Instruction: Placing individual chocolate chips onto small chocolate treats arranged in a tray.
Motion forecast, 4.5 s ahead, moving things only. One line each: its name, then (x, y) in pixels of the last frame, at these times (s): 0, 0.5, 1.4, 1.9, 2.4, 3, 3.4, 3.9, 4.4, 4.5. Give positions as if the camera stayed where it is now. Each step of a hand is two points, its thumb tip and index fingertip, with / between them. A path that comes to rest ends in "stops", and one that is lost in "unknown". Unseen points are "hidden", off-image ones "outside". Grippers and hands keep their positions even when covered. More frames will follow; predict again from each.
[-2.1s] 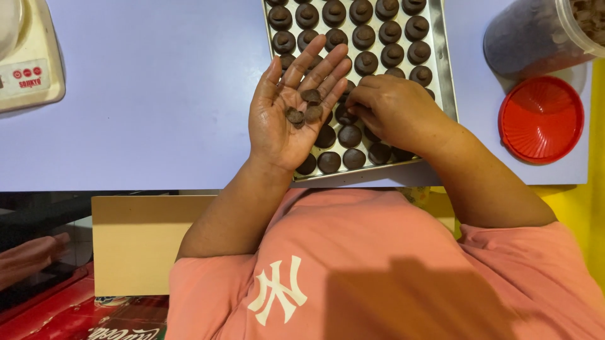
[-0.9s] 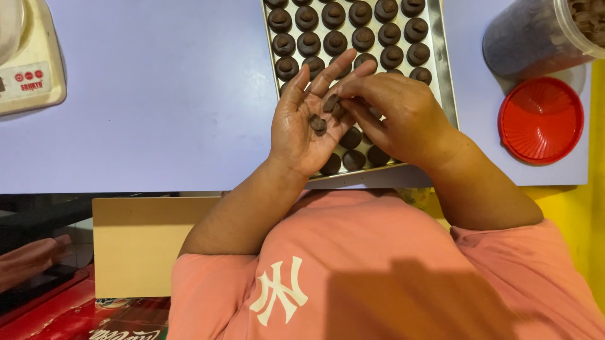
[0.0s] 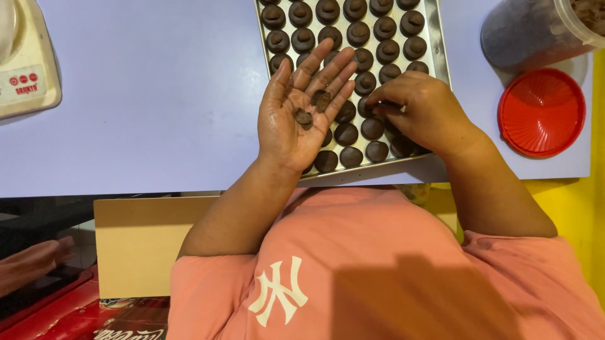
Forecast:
small handful of chocolate chips: (312, 110) (314, 111) (325, 119) (321, 126) (324, 114) (319, 109) (318, 112) (284, 102) (276, 103) (275, 103)
left hand: (287, 61)/(329, 44) (289, 62)/(332, 47) (307, 66)/(353, 56) (310, 67)/(359, 57) (336, 79)/(342, 68) (310, 68)/(336, 59) (295, 65)/(335, 53) (254, 59)/(291, 39) (243, 59)/(279, 39) (244, 60)/(280, 39)
right hand: (376, 109)/(367, 103) (384, 101)/(376, 100) (355, 104)/(344, 96) (326, 114)/(323, 113) (347, 79)/(347, 80) (346, 71)/(343, 66) (336, 89)/(328, 81) (351, 86)/(356, 84) (325, 119)/(316, 111) (324, 117)/(318, 113)

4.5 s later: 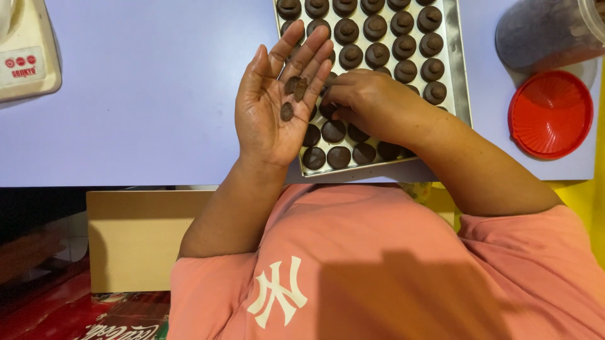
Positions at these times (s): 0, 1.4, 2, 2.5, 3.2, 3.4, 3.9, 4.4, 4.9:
small handful of chocolate chips: (292, 96) (322, 114) (276, 90) (276, 96) (279, 94) (286, 97) (296, 117) (298, 120) (267, 109)
left hand: (264, 50)/(300, 30) (303, 56)/(348, 45) (235, 46)/(272, 17) (235, 49)/(273, 21) (239, 46)/(277, 19) (246, 47)/(288, 22) (272, 50)/(318, 30) (277, 54)/(324, 36) (225, 50)/(263, 19)
right hand: (336, 114)/(331, 109) (338, 94)/(336, 94) (338, 68)/(335, 59) (313, 108)/(303, 110) (319, 87)/(313, 93) (334, 64)/(319, 64) (326, 84)/(313, 79) (337, 87)/(331, 96) (317, 126)/(309, 124)

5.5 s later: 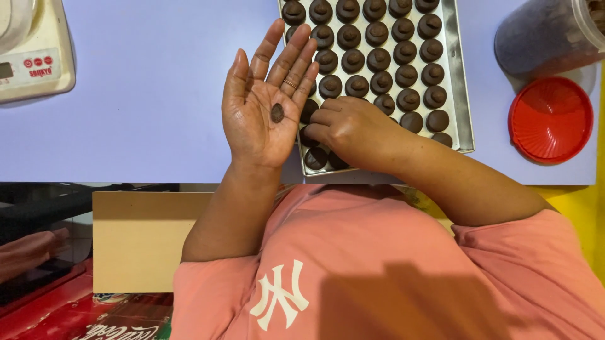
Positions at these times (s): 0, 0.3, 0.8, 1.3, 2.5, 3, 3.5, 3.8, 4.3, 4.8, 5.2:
clear plastic tub of chocolate chips: (551, 35) (551, 35) (551, 35) (551, 35) (551, 35) (551, 35) (551, 35) (551, 35) (597, 1) (548, 19) (535, 26)
left hand: (242, 53)/(280, 25) (246, 52)/(286, 26) (285, 51)/(333, 29) (273, 44)/(313, 21) (276, 47)/(310, 24) (279, 46)/(310, 24) (277, 48)/(309, 29) (279, 43)/(309, 27) (289, 44)/(317, 31) (293, 46)/(320, 32) (295, 46)/(321, 32)
right hand: (321, 129)/(317, 136) (336, 110)/(324, 111) (328, 113)/(309, 116) (350, 110)/(342, 111) (345, 127)/(335, 130) (343, 129)/(334, 127) (364, 116)/(361, 110) (437, 69)/(437, 49) outside (495, 35)/(513, 3) (525, 35)/(536, 9)

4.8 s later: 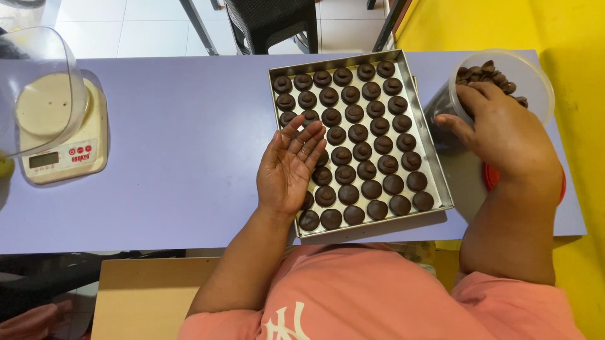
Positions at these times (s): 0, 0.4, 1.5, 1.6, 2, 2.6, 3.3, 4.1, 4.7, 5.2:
clear plastic tub of chocolate chips: (487, 100) (483, 112) stops
small handful of chocolate chips: hidden hidden hidden (517, 76) hidden hidden (325, 193) (309, 189) stops
left hand: (279, 133)/(301, 121) (280, 133)/(302, 121) (281, 133)/(302, 120) (282, 133)/(304, 121) (320, 153)/(357, 145) (324, 163)/(363, 156) (314, 164)/(346, 150) (291, 161)/(320, 146) (295, 164)/(326, 150) (296, 164)/(327, 150)
right hand: (445, 115)/(455, 90) (474, 111)/(478, 91) (503, 88)/(505, 77) (510, 82)/(512, 71) (358, 196)/(348, 184) (334, 214)/(332, 211) (344, 200)/(336, 194) (383, 179)/(377, 167) (371, 193)/(361, 184) (381, 192)/(366, 188)

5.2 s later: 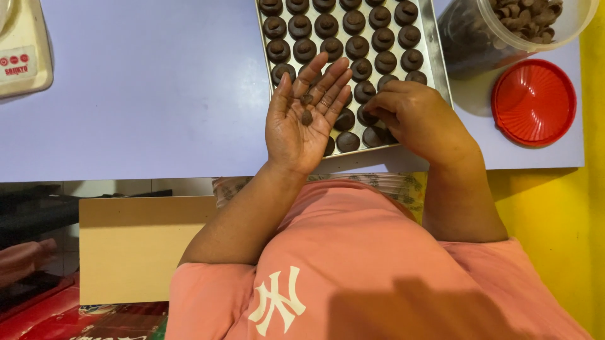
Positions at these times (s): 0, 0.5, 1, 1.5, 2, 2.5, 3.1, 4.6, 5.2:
small handful of chocolate chips: (306, 110) (312, 113) (312, 119) (312, 121) (287, 112) (291, 112) hidden hidden hidden
left hand: (287, 75)/(325, 59) (293, 76)/(335, 60) (296, 75)/(338, 63) (296, 75)/(337, 62) (260, 70)/(295, 46) (267, 69)/(303, 49) (291, 72)/(336, 56) (290, 76)/(331, 59) (289, 80)/(328, 63)
right hand: (383, 118)/(366, 113) (347, 98)/(333, 94) (340, 96)/(326, 104) (346, 89)/(335, 97) (350, 116)/(347, 113) (349, 109)/(350, 111) (322, 112)/(309, 112) (412, 96)/(408, 91) (506, 4)/(533, 2)

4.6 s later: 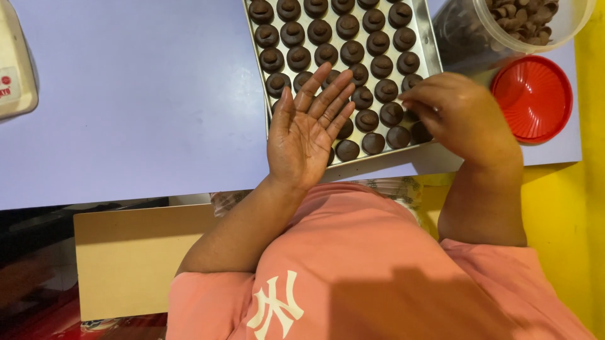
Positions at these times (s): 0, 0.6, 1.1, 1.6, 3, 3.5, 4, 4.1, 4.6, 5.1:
single chocolate chip: hidden hidden hidden (429, 97) (419, 108) stops
left hand: (286, 89)/(328, 69) (285, 93)/(324, 73) (287, 90)/(326, 71) (288, 91)/(326, 70) (287, 91)/(325, 70) (287, 92)/(325, 71) (289, 89)/(326, 69) (290, 89)/(327, 69) (290, 88)/(327, 69) (309, 96)/(355, 75)
right hand: (411, 101)/(406, 96) outside outside (435, 101)/(432, 87) (554, 12)/(553, 23) unknown

